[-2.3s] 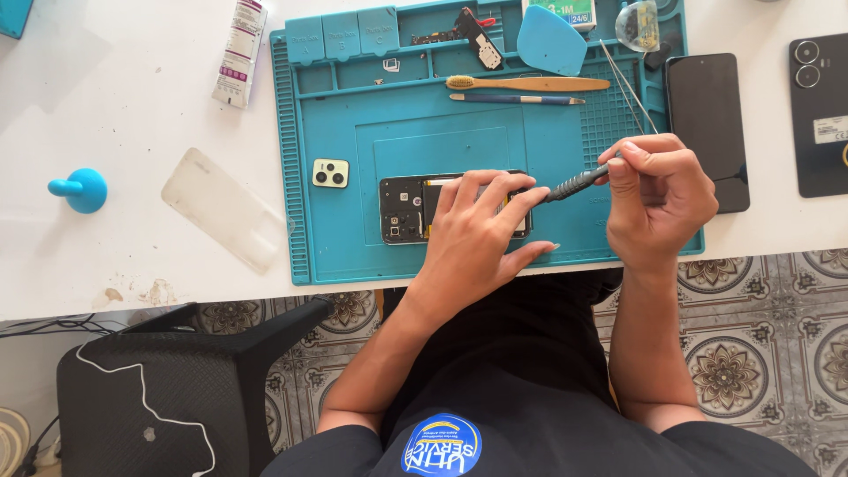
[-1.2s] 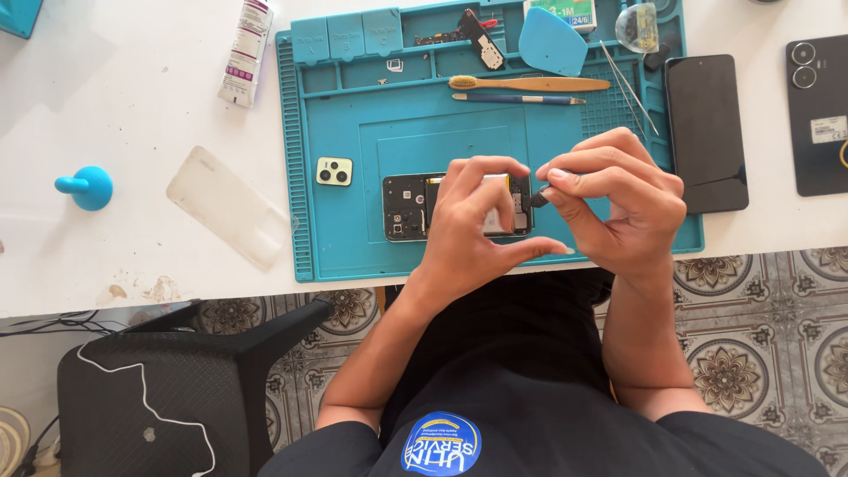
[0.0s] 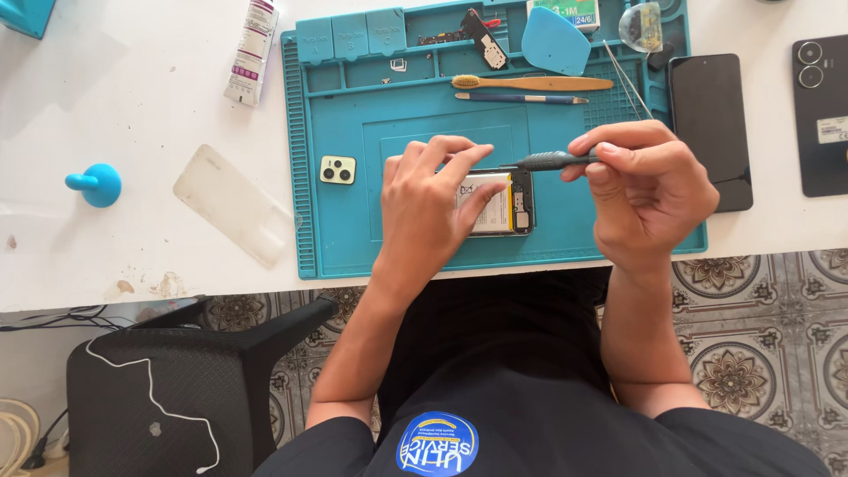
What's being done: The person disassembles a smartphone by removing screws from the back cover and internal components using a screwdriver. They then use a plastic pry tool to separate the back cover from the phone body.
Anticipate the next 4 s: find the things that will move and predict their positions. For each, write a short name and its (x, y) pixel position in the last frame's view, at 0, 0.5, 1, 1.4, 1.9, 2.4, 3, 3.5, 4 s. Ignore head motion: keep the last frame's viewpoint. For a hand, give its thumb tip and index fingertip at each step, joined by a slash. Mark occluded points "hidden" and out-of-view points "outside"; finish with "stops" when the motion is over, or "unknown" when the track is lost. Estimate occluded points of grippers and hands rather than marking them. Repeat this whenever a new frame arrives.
dark gray precision screwdriver: (549, 160) (557, 193) (551, 201) (537, 196) (535, 198) (536, 193) (515, 142) (502, 150) (506, 130)
left hand: (505, 185)/(487, 147) (472, 155)/(472, 133) (477, 157)/(485, 132) (559, 233)/(539, 194) (557, 248)/(525, 195) (548, 241)/(495, 209) (481, 153)/(476, 145) (434, 133)/(438, 126) (463, 138)/(462, 132)
right hand: (596, 162)/(608, 156) (587, 185)/(600, 179) (575, 191)/(588, 187) (538, 191)/(553, 190) (530, 195)/(550, 189) (543, 178)/(563, 176) (542, 134)/(558, 137) (528, 136)/(538, 135) (542, 123)/(554, 124)

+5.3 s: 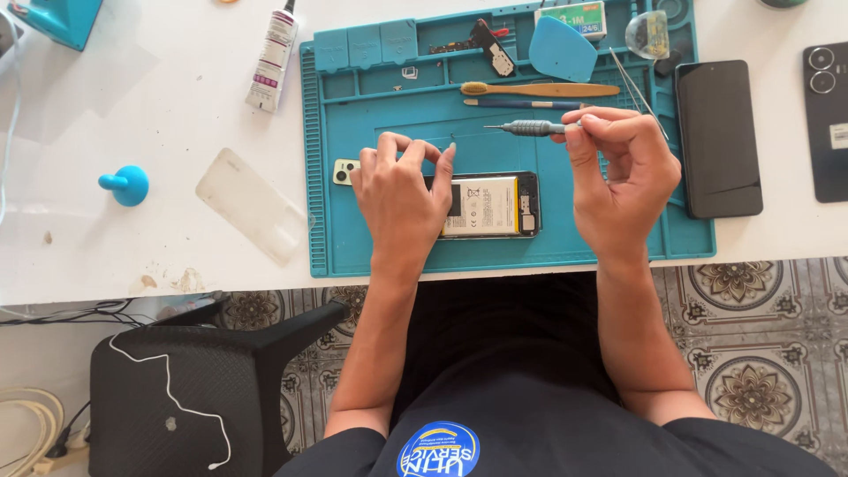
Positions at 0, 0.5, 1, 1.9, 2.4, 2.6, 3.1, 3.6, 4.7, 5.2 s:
dark gray precision screwdriver: (533, 127) (576, 152) (598, 172) (569, 204) (556, 206) (555, 204) (544, 203) (559, 185) (485, 175) (477, 147)
left hand: (452, 148)/(436, 161) (462, 162)/(430, 150) (483, 163)/(421, 116) (521, 246)/(505, 186) (535, 241)/(525, 189) (568, 262)/(558, 192) (567, 252)/(527, 188) (556, 238)/(522, 197) (481, 122)/(485, 117) (467, 173)/(470, 146)
right hand: (572, 127)/(585, 128) (628, 156)/(646, 157) (643, 171)/(666, 169) (583, 200)/(603, 188) (561, 209)/(573, 200) (562, 199)/(573, 195) (547, 199)/(563, 195) (578, 176)/(592, 173) (503, 156)/(510, 151) (484, 128)/(488, 124)

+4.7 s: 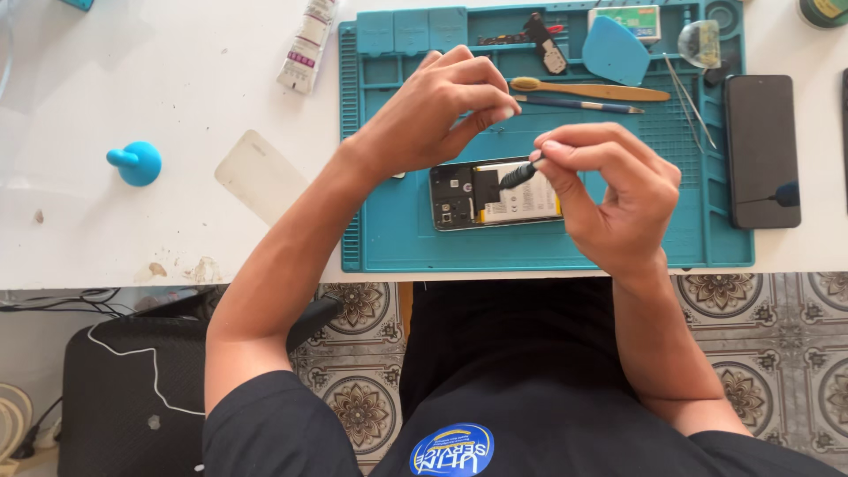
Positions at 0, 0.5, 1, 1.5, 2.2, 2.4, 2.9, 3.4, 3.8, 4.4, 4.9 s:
dark gray precision screwdriver: (521, 174) (510, 145) (507, 146) (488, 152) (488, 146) (487, 146) (495, 138) (484, 150) (483, 145) (474, 153) (494, 131)
left hand: (511, 120)/(513, 115) (493, 171)/(498, 143) (491, 167)/(497, 148) (478, 173)/(494, 142) (482, 168)/(494, 140) (483, 170)/(492, 142) (491, 162)/(493, 135) (484, 186)/(494, 153) (469, 192)/(442, 145) (460, 191)/(424, 143) (465, 164)/(477, 133)
right hand: (540, 155)/(549, 150) (523, 125)/(527, 121) (518, 127)/(520, 120) (486, 134)/(493, 132) (484, 130)/(500, 133) (480, 128)/(492, 127) (499, 112)/(506, 109) (482, 140)/(494, 137) (481, 148)/(495, 140) (469, 158)/(481, 145) (497, 110)/(504, 106)

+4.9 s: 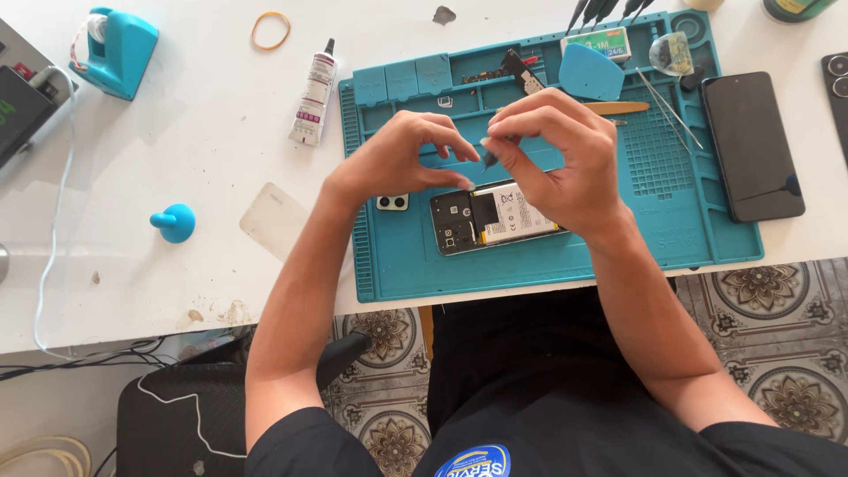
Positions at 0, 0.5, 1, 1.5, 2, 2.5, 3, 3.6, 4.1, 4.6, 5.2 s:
dark gray precision screwdriver: (490, 158) (504, 130) (455, 181) (455, 181) (447, 174) (433, 177) (436, 175) (433, 181) (432, 180) (435, 183) (439, 183)
left hand: (470, 190)/(478, 160) (490, 153)/(488, 143) (432, 172)/(438, 160) (456, 199)/(465, 179) (445, 206)/(450, 189) (423, 219)/(427, 199) (431, 207)/(441, 195) (433, 213)/(438, 196) (440, 224)/(431, 189) (439, 222)/(437, 190) (424, 221)/(415, 184)
right hand: (490, 138)/(496, 134) (513, 114)/(525, 109) (462, 169)/(467, 162) (452, 179)/(456, 159) (438, 184)/(436, 157) (423, 203)/(428, 172) (426, 198)/(431, 169) (420, 202)/(424, 180) (415, 204)/(423, 180) (420, 206)/(428, 182) (427, 202)/(431, 180)

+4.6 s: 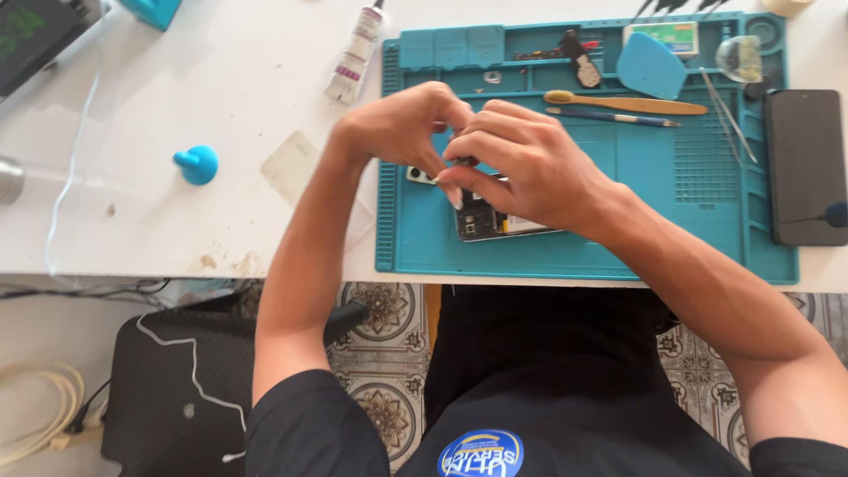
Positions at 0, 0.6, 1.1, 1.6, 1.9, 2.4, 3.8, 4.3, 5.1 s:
dark gray precision screwdriver: (464, 162) (467, 162) (462, 157) (481, 155) (532, 107) (546, 83) (460, 166) (457, 168) (459, 176)
left hand: (461, 203)/(463, 170) (445, 200)/(441, 160) (441, 200)/(448, 171) (449, 188)/(468, 152) (502, 153)/(508, 125) (517, 145)/(518, 135) (451, 202)/(454, 180) (432, 205)/(432, 183) (430, 201)/(465, 164)
right hand: (446, 183)/(459, 160) (454, 180)/(461, 157) (448, 179)/(456, 154) (475, 144)/(484, 132) (531, 74)/(547, 70) (568, 48)/(572, 49) (445, 185)/(446, 160) (441, 193)/(450, 164) (439, 203)/(459, 172)

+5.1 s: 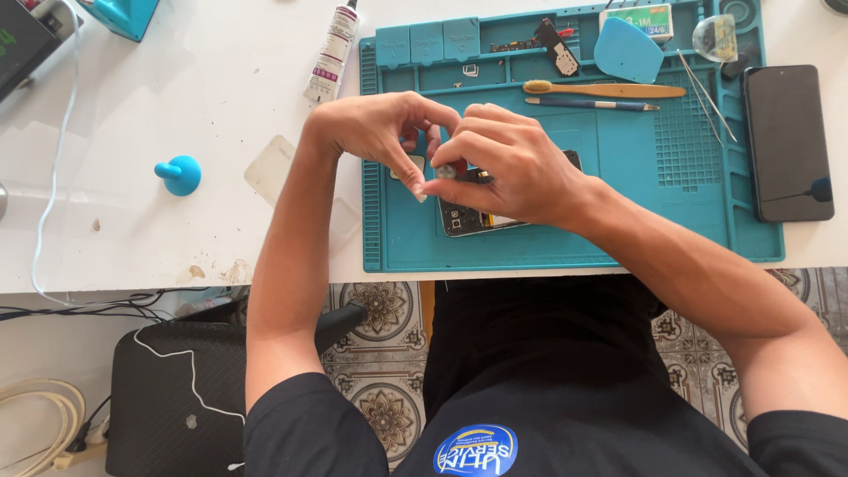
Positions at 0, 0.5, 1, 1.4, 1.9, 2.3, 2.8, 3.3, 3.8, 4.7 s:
dark gray precision screwdriver: (445, 172) (445, 170) (486, 141) (526, 94) (527, 119) (496, 149) (495, 148) (494, 159) (481, 173) (492, 166)
left hand: (419, 198)/(452, 159) (432, 205)/(441, 172) (448, 175)/(470, 140) (504, 150)/(508, 117) (509, 133)/(514, 126) (482, 117)/(490, 108) (484, 117)/(493, 109) (455, 177)/(482, 154) (466, 205)/(470, 173) (456, 195)/(445, 154)
right hand: (428, 200)/(446, 167) (413, 194)/(449, 161) (469, 105)/(500, 107) (522, 38)/(546, 54) (538, 48)/(553, 65) (481, 120)/(506, 123) (483, 122)/(508, 124) (466, 156)/(508, 156) (460, 160)/(505, 168) (469, 159)/(517, 161)

